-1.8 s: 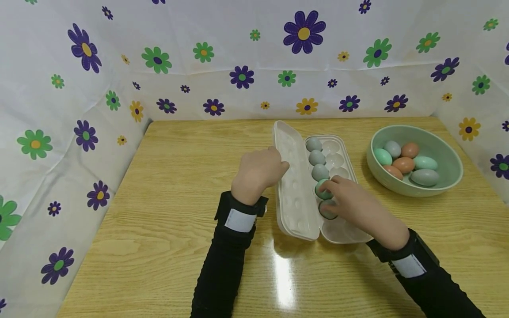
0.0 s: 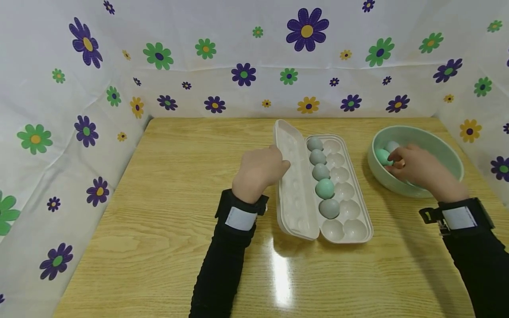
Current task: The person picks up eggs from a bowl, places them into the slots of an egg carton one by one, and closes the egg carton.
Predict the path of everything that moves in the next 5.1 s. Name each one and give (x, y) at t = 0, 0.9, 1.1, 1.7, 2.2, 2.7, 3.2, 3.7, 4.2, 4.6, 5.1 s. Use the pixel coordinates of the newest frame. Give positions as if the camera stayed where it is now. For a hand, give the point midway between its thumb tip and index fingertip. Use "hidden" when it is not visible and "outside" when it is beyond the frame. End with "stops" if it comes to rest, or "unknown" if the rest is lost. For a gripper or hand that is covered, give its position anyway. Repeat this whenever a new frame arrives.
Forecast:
brown egg: hidden (390, 167) (390, 167) (390, 164) (394, 165) (399, 163) (389, 170) (361, 189) (351, 205) (345, 212) (340, 218)
right hand: (370, 165) (369, 164) (369, 163) (372, 162) (375, 163) (378, 163) (368, 170) (344, 188) (333, 204) (329, 212) (323, 217)

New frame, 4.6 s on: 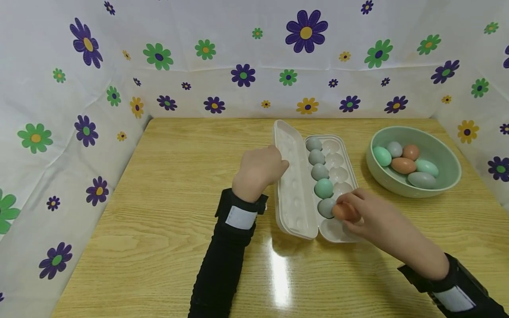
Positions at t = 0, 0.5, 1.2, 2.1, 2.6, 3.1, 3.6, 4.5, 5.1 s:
brown egg: (344, 212) (339, 217) (333, 226) stops
brown egg: (411, 153) (411, 153) (411, 153) (411, 153) (411, 153) (411, 153) (411, 153) (411, 153) (399, 151)
right hand: (328, 212) (322, 217) (318, 223) (316, 225) (315, 224) (320, 200) (354, 151) (386, 140) (383, 153)

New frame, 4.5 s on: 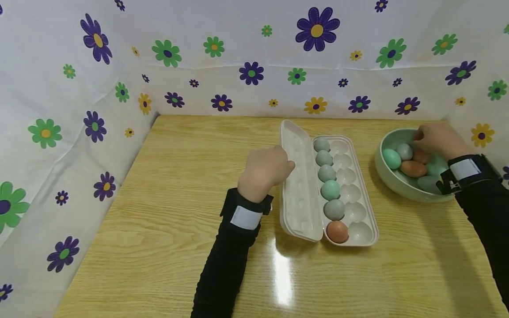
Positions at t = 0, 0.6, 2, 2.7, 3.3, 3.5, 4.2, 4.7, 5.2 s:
brown egg: (421, 155) (411, 154) (408, 153) (406, 151) (405, 140) (402, 136) (377, 126) (351, 129) (337, 137)
right hand: (396, 142) (393, 155) (390, 151) (385, 149) (384, 140) (379, 136) (353, 130) (331, 135) (319, 140)

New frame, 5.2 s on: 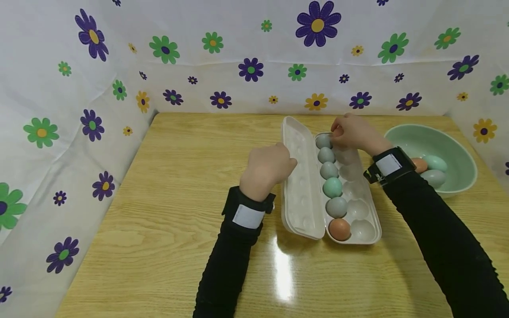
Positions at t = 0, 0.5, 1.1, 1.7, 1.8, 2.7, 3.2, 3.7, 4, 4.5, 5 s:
brown egg: (338, 134) (340, 139) (341, 141) stops
right hand: (320, 137) (321, 139) (323, 142) (323, 142) (323, 141) (323, 141) (324, 142) (327, 140) (341, 137) (366, 136) (381, 146)

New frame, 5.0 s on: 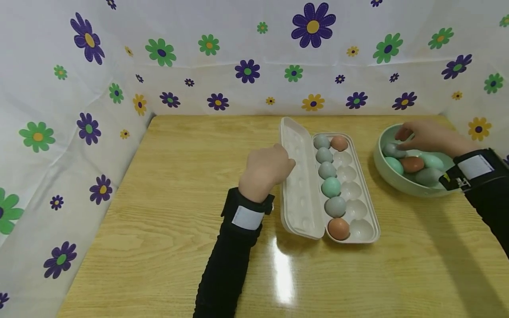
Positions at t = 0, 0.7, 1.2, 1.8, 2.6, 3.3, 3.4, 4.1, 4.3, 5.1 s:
brown egg: (412, 164) (410, 165) (410, 165) (410, 165) (405, 150) (397, 143) (394, 141) (363, 139) (353, 141) (340, 147)
right hand: (378, 146) (384, 163) (384, 164) (384, 165) (380, 151) (373, 145) (371, 144) (344, 144) (335, 146) (325, 148)

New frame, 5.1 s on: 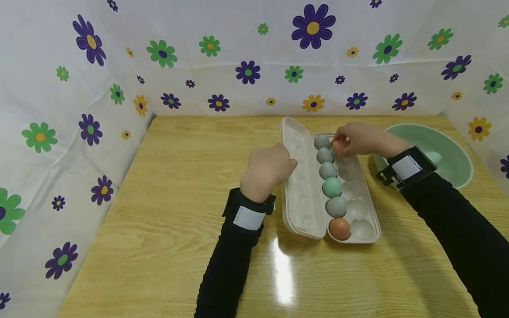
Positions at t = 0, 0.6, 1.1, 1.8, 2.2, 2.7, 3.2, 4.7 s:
brown egg: (340, 148) (339, 149) (342, 155) stops
right hand: (325, 148) (323, 149) (321, 151) (323, 154) (327, 153) (346, 143) (366, 144) (405, 163)

